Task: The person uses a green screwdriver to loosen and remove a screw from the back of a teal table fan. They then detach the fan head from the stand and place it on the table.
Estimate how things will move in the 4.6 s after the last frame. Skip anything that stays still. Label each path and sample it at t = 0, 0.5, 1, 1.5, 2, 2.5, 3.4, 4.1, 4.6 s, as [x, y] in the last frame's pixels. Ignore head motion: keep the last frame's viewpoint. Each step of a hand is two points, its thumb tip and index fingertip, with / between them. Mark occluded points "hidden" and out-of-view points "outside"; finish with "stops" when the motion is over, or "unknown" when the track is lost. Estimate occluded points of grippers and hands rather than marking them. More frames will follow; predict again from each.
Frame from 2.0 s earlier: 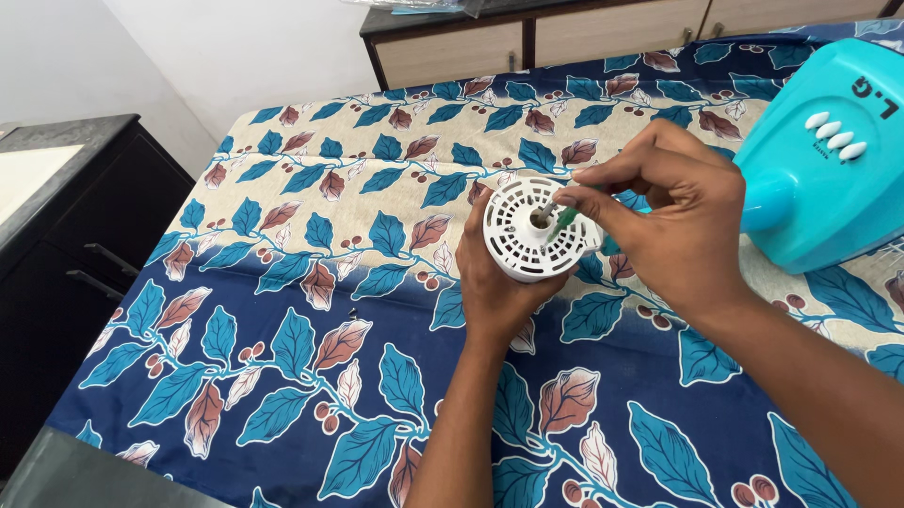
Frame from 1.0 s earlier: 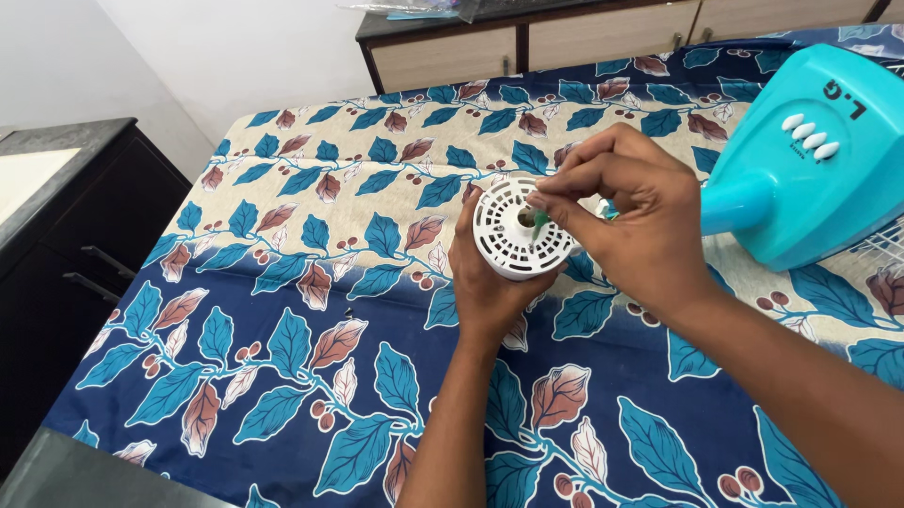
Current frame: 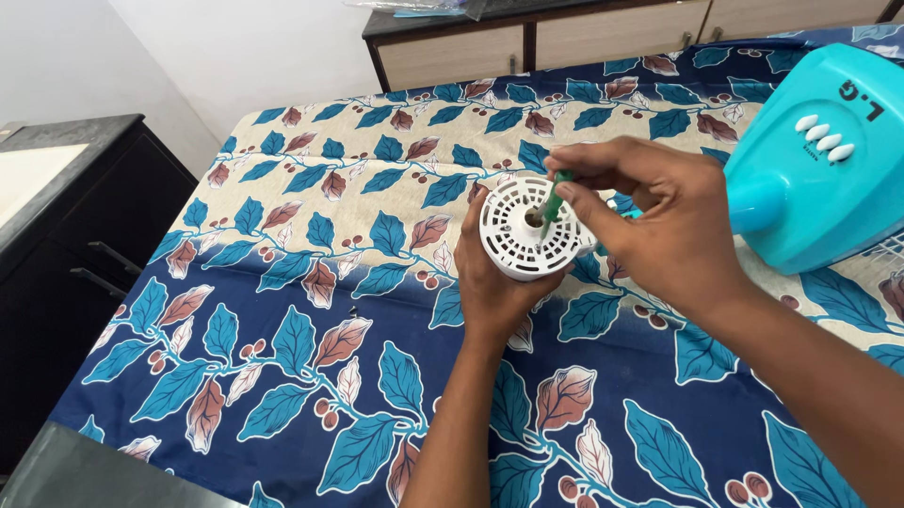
green screwdriver: [552, 206] [549, 214] [552, 218] [554, 209] [540, 190] [555, 181] [564, 185] [559, 186] [559, 179]
teal table fan with white motor housing: [749, 205] [744, 204] [747, 205] [749, 206] [734, 197] [757, 188] stops
right hand: [566, 196]/[559, 161] [556, 200]/[555, 183] [564, 201]/[568, 185] [558, 212]/[560, 186] [543, 187]/[536, 157] [577, 180]/[565, 146] [587, 183]/[561, 155] [572, 177]/[568, 145] [574, 171]/[569, 142]

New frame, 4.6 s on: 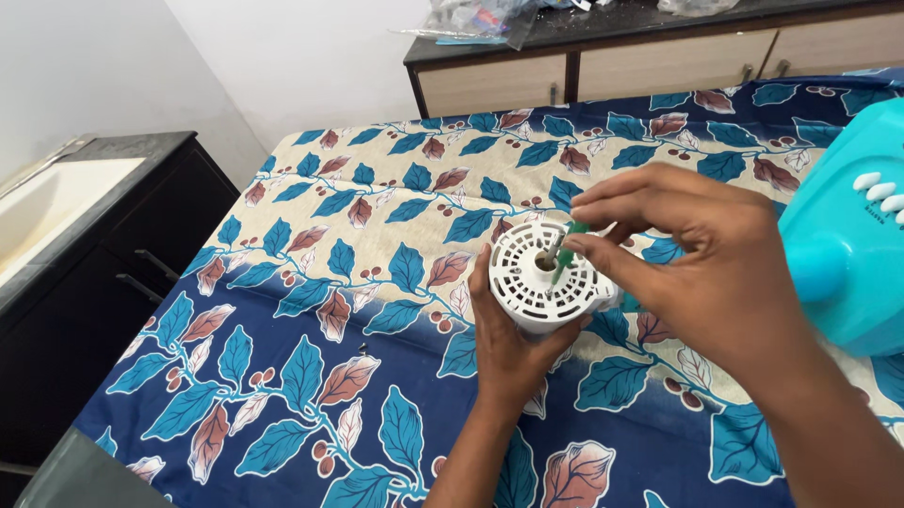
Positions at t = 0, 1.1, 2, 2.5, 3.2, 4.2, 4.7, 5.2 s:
left hand: [589, 321]/[484, 250] [588, 318]/[484, 248] [587, 320]/[484, 249] [588, 320]/[484, 247] [587, 319]/[483, 248] [587, 318]/[482, 246] [564, 302]/[523, 269] [548, 300]/[532, 285]
right hand: [584, 245]/[579, 214] [570, 250]/[569, 217] [576, 260]/[569, 224] [591, 253]/[574, 219] [581, 251]/[583, 222] [588, 241]/[567, 190] [575, 246]/[566, 200] [596, 242]/[564, 190]

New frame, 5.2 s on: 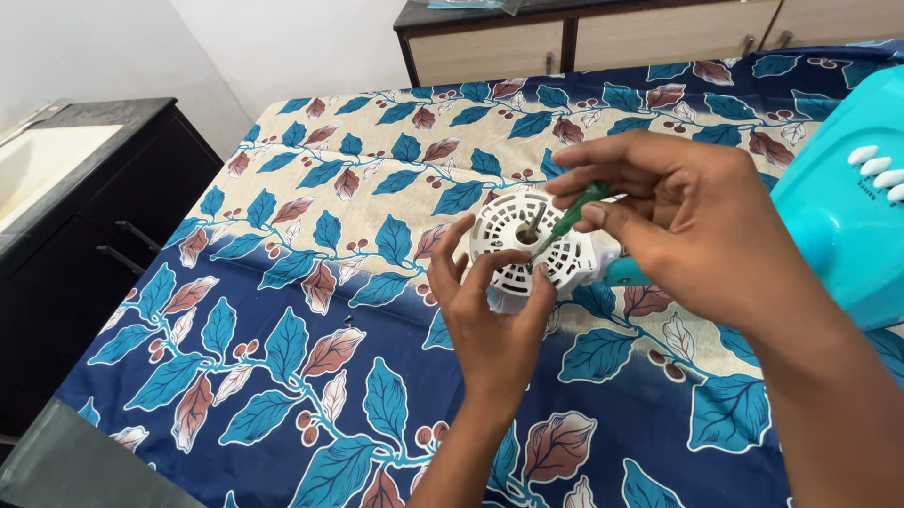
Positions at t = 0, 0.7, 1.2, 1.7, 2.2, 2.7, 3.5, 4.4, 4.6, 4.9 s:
green screwdriver: [568, 220] [556, 217] [554, 209] [533, 220] [542, 220] [566, 203] [549, 212] [546, 211] [576, 180] [622, 236]
teal table fan with white motor housing: [808, 243] [810, 247] [791, 251] [772, 249] [761, 246] [793, 247] [770, 251] [757, 250] [788, 246] [798, 243]
left hand: [542, 275]/[526, 260] [543, 272]/[518, 248] [543, 225]/[549, 200] [528, 235]/[525, 213] [533, 238]/[526, 213] [567, 272]/[476, 197] [573, 278]/[486, 207] [556, 264]/[500, 214] [536, 251]/[513, 236] [529, 252]/[520, 240]
right hand: [594, 214]/[562, 159] [582, 214]/[560, 173] [569, 215]/[549, 179] [547, 221]/[525, 195] [537, 217]/[524, 185] [566, 178]/[578, 135] [566, 199]/[552, 173] [567, 202]/[532, 172] [601, 165]/[592, 120] [645, 219]/[652, 173]

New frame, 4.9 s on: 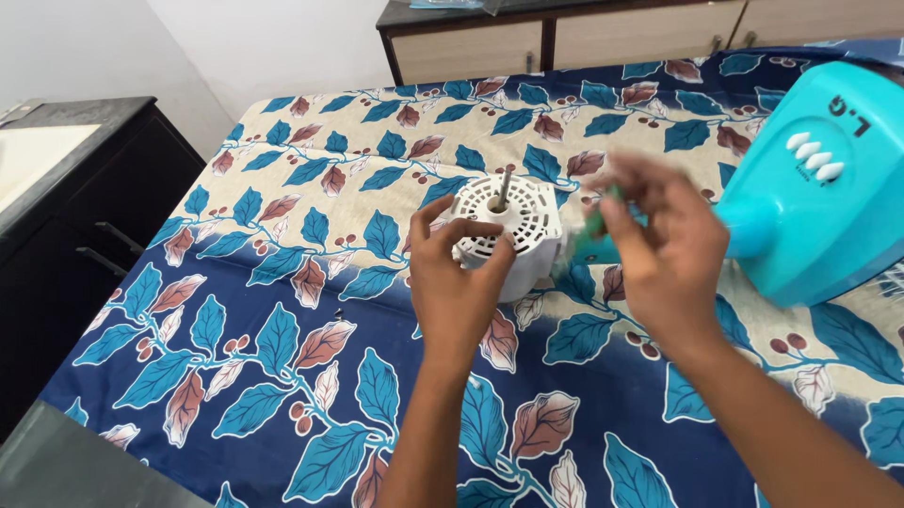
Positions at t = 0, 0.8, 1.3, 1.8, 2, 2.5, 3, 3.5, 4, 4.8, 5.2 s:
green screwdriver: [590, 226] [580, 350] [581, 350] [580, 351] [577, 355] [577, 359] [596, 331] hidden hidden [612, 354] [557, 403]
teal table fan with white motor housing: [746, 230] [727, 255] [727, 255] [727, 255] [727, 255] [727, 255] [727, 255] [727, 255] [708, 252] [742, 336] [755, 328]
left hand: [506, 242]/[497, 232] [480, 232]/[482, 216] [469, 240]/[472, 227] [383, 254]/[373, 249] [319, 294]/[309, 288] [323, 324]/[319, 321] [327, 305]/[317, 296] [367, 289]/[339, 261] [544, 259]/[456, 163] [533, 352]/[447, 292] [548, 369]/[451, 298]
right hand: [610, 210]/[616, 166] [591, 318]/[587, 285] [593, 321]/[588, 287] [592, 321]/[589, 287] [589, 321]/[586, 288] [588, 326]/[584, 292] [589, 314]/[576, 292] [591, 319]/[582, 300] [649, 352]/[636, 331] [642, 359]/[636, 334] [554, 429]/[549, 393]

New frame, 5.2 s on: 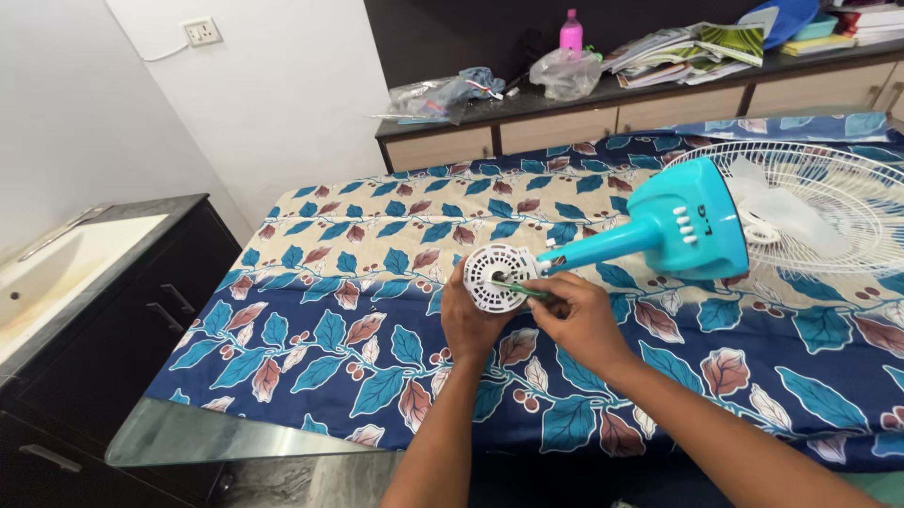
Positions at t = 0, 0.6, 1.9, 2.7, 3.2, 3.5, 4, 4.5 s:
green screwdriver: [528, 291] [520, 291] [510, 292] [507, 286] hidden hidden hidden hidden
right hand: [529, 305]/[523, 287] [521, 299]/[521, 286] [505, 298]/[517, 298] [532, 301]/[516, 282] [525, 301]/[510, 290] [511, 293]/[510, 286] [521, 288]/[513, 277] [507, 285]/[505, 278]

